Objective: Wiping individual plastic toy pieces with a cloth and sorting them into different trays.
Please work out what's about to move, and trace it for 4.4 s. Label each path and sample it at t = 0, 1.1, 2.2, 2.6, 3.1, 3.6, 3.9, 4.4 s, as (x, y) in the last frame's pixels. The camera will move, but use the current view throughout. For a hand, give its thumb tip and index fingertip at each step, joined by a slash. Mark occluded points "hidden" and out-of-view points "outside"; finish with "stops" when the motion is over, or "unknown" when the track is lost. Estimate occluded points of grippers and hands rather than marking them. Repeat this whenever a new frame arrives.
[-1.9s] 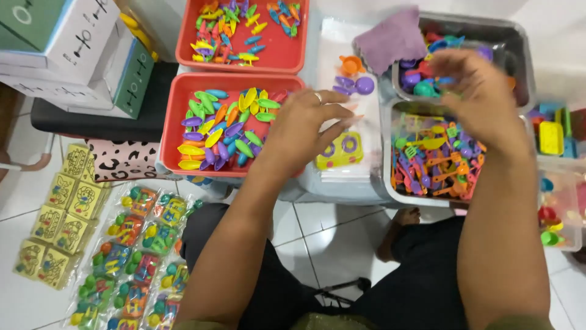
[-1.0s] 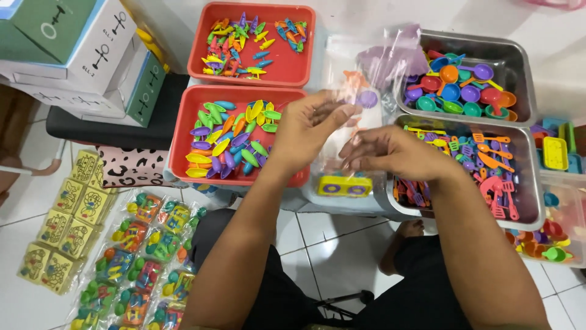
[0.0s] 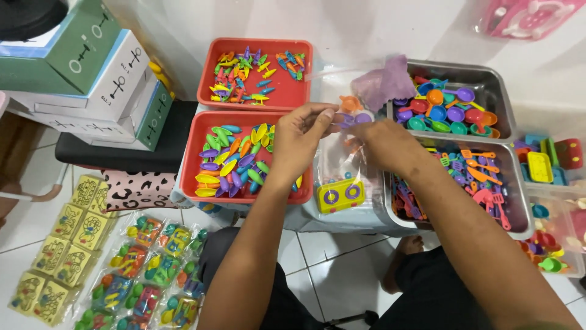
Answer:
clear plastic bag: (341, 151) (358, 142) (373, 153) (369, 159) (409, 145) (413, 128) (392, 106) (414, 84)
yellow toy stove: (341, 195) (345, 190) (359, 190) (357, 193) (372, 188) (380, 179) (368, 184) (372, 182)
pair of orange toy carrot pieces: (353, 144) (418, 129) (389, 125) (379, 135) (401, 149) (405, 131) (374, 125) (383, 123)
left hand: (333, 111)/(339, 105) (361, 130)/(364, 119) (383, 151)/(386, 147) (379, 159)/(384, 144) (387, 180)/(394, 175) (379, 185)/(389, 160) (375, 168)/(387, 158) (375, 183)/(391, 162)
right hand: (362, 158)/(349, 138) (419, 138)/(430, 119) (387, 139)/(392, 124) (389, 136)/(387, 126) (450, 137)/(426, 82) (424, 121)/(430, 111) (405, 126)/(399, 98) (406, 121)/(402, 94)

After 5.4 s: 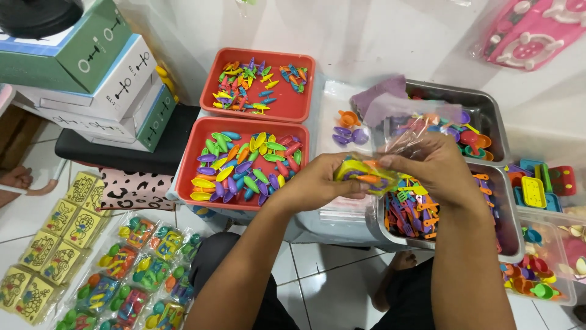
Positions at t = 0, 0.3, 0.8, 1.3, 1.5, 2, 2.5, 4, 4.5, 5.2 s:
clear plastic bag: (398, 138) (396, 126) (389, 127) (373, 120) (364, 116) (368, 124) (333, 148) (358, 158) (364, 162) (362, 162)
yellow toy stove: (365, 175) (374, 175) (372, 171) (363, 155) (362, 154) (366, 153) (341, 208) (338, 195) (344, 194) (343, 197)
pair of orange toy carrot pieces: (369, 172) (375, 163) (375, 165) (362, 151) (352, 154) (353, 154) (334, 213) (331, 201) stops
pair of purple toy vegetable pieces: (342, 136) (342, 136) (342, 136) (342, 136) (342, 136) (342, 136) (342, 136) (429, 138) (406, 136) (384, 138)
left hand: (362, 189)/(374, 169) (367, 196)/(379, 171) (372, 182)/(375, 162) (359, 160)/(362, 148) (367, 177)/(363, 149) (363, 179)/(358, 140) (318, 115)/(330, 100) (367, 149)/(368, 138) (374, 158)/(376, 144) (375, 161)/(375, 146)
right hand: (386, 165)/(386, 157) (393, 157)/(388, 132) (385, 150)/(392, 139) (379, 155)/(376, 125) (364, 157)/(368, 130) (366, 152)/(373, 131) (350, 205)/(340, 181) (449, 147)/(459, 126) (423, 147)/(423, 127) (396, 143)/(402, 122)

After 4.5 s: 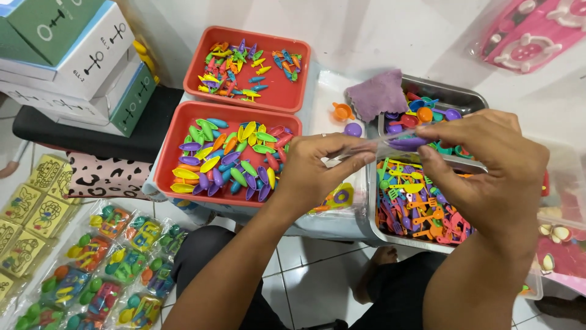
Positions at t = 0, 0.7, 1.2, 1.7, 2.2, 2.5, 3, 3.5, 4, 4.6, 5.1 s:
clear plastic bag: (357, 165) (355, 165) (354, 162) (371, 149) (422, 109) (424, 119) (396, 134) (396, 123) (391, 114) (402, 134) (373, 128)
yellow toy stove: (333, 198) (332, 201) (330, 203) (346, 198) (360, 194) (356, 190) (355, 185) (356, 177) stops
pair of orange toy carrot pieces: (321, 209) (320, 210) (320, 207) hidden hidden hidden hidden (341, 180) (350, 171) stops
pair of purple toy vegetable pieces: (407, 142) (384, 142) (376, 146) (398, 134) (421, 142) (374, 175) (368, 170) (373, 168) (374, 161) (370, 172) (369, 162)
left hand: (368, 161)/(371, 146) (369, 165)/(369, 148) (365, 159)/(370, 145) (370, 204)/(369, 106) (361, 200)/(370, 183) (361, 197)/(364, 178) (358, 196)/(361, 174) (360, 168)/(367, 150) (360, 191)/(364, 132) (356, 188)/(362, 144) (348, 148)/(365, 144)
right hand: (421, 152)/(423, 132) (393, 147)/(402, 125) (393, 154)/(388, 129) (375, 164)/(382, 158) (427, 141)/(423, 110) (444, 121)/(436, 107) (377, 157)/(373, 153) (387, 160)/(381, 142) (387, 143)/(389, 110) (376, 164)/(375, 128) (380, 160)/(379, 122)

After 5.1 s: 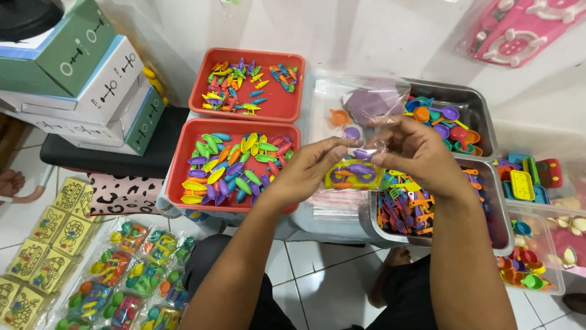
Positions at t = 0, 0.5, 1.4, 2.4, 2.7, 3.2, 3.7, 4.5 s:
clear plastic bag: (364, 131) (374, 117) (378, 124) (335, 173) (333, 173) (329, 175) (341, 167) (342, 185)
yellow toy stove: (353, 174) (367, 154) (360, 152) (334, 220) (334, 220) (330, 221) (336, 225) (338, 224)
pair of orange toy carrot pieces: (342, 174) (360, 157) (355, 161) (326, 223) (326, 224) (321, 224) (327, 227) (329, 227)
pair of purple toy vegetable pieces: (362, 163) (377, 145) (372, 158) (340, 219) (341, 219) (338, 221) (344, 226) (345, 228)
orange toy cup: (339, 117) (339, 117) (339, 117) (339, 117) (340, 115) (424, 70) (389, 131) (369, 134)
left hand: (341, 151)/(359, 146) (356, 170)/(361, 138) (350, 154)/(356, 142) (333, 126)/(339, 117) (338, 127)/(334, 112) (337, 136)/(333, 131) (348, 150)/(355, 138) (359, 159)/(361, 152)
right hand: (374, 160)/(371, 125) (384, 158)/(385, 126) (381, 152)/(383, 134) (373, 147)/(351, 151) (353, 120)/(359, 115) (429, 72)/(428, 63) (392, 128)/(389, 118) (378, 132)/(385, 121)

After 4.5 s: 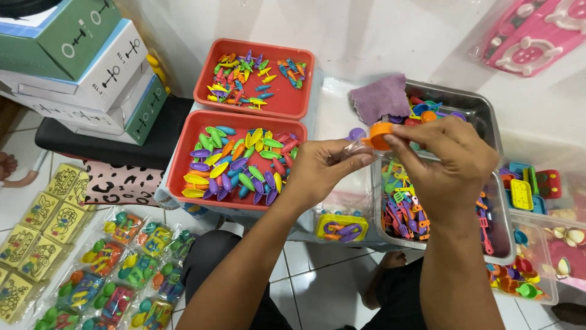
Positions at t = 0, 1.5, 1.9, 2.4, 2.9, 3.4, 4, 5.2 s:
clear plastic bag: (348, 188) (350, 189) (347, 185) (348, 167) (387, 163) (382, 133) (322, 93) (335, 155)
yellow toy stove: (342, 227) (343, 232) (344, 229) (342, 224) (366, 191) (357, 181) (326, 155) (336, 200)
pair of purple toy vegetable pieces: (350, 232) (350, 237) (352, 233) (348, 227) (354, 207) (360, 188) (321, 159) (342, 203)
orange toy cup: (381, 137) (373, 155) (365, 158) (351, 149) (362, 178) (358, 159) (310, 132) (322, 186)
purple toy frying pan: (357, 135) (357, 135) (357, 135) (357, 135) (357, 135) (357, 135) (357, 135) (361, 191)
left hand: (367, 162)/(369, 154) (368, 162)/(373, 147) (362, 154)/(368, 138) (338, 125)/(356, 115) (369, 198)/(378, 157) (363, 180)/(367, 159) (330, 141)/(325, 125) (329, 122)/(335, 104)
right hand: (390, 135)/(399, 124) (379, 154)/(381, 145) (368, 165)/(378, 117) (371, 156)/(373, 138) (416, 132)/(417, 126) (373, 169)/(370, 147) (385, 142)/(384, 124) (363, 203)/(355, 204)

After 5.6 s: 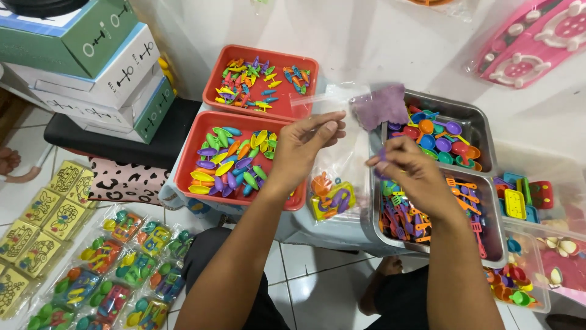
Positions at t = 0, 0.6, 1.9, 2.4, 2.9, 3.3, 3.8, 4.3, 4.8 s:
clear plastic bag: (334, 156) (339, 170) (349, 178) (353, 159) (349, 160) (350, 165) (393, 158) (417, 167) (407, 169)
yellow toy stove: (333, 202) (332, 200) (339, 202) (335, 202) (333, 203) (334, 203) (376, 193) (359, 219) (357, 212)
pair of purple toy vegetable pieces: (339, 202) (339, 199) (347, 203) (344, 204) (342, 206) (339, 207) (351, 216) (361, 224) (360, 216)
orange toy cup: (320, 185) (323, 188) (334, 191) (329, 191) (329, 194) (329, 192) (354, 182) (369, 195) (365, 186)
purple toy frying pan: (382, 165) (402, 135) (375, 158) (365, 145) (366, 155) (365, 163) (414, 151) (446, 160) (408, 181)
left hand: (337, 126)/(342, 113) (358, 153)/(357, 142) (366, 158)/(375, 141) (356, 136)/(364, 120) (352, 138)/(360, 129) (356, 141)/(362, 130) (365, 220)/(375, 109) (371, 206)/(380, 193) (367, 197)/(374, 187)
right hand: (379, 167)/(372, 167) (419, 143)/(433, 134) (385, 153)/(385, 143) (351, 176)/(355, 155) (356, 176)/(360, 164) (351, 178)/(353, 175) (394, 161)/(391, 153) (468, 138)/(458, 133) (441, 152)/(433, 131)

